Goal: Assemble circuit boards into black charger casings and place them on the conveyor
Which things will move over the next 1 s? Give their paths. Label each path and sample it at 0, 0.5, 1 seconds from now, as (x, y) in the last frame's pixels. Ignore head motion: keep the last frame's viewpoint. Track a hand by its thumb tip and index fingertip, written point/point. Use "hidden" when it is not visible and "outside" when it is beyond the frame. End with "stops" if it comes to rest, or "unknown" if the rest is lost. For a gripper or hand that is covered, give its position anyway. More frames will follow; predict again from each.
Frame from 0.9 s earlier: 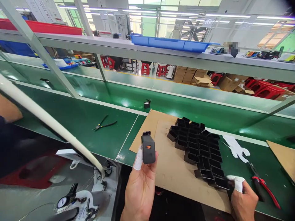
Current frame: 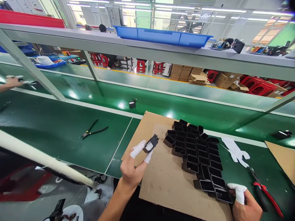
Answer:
assembled black charger: (151, 144) (152, 103) (150, 102)
left hand: (147, 152)/(143, 145) (155, 104)/(152, 105) (153, 117)/(148, 112)
right hand: (235, 188)/(230, 187) (228, 182)/(228, 186) (233, 179)/(227, 182)

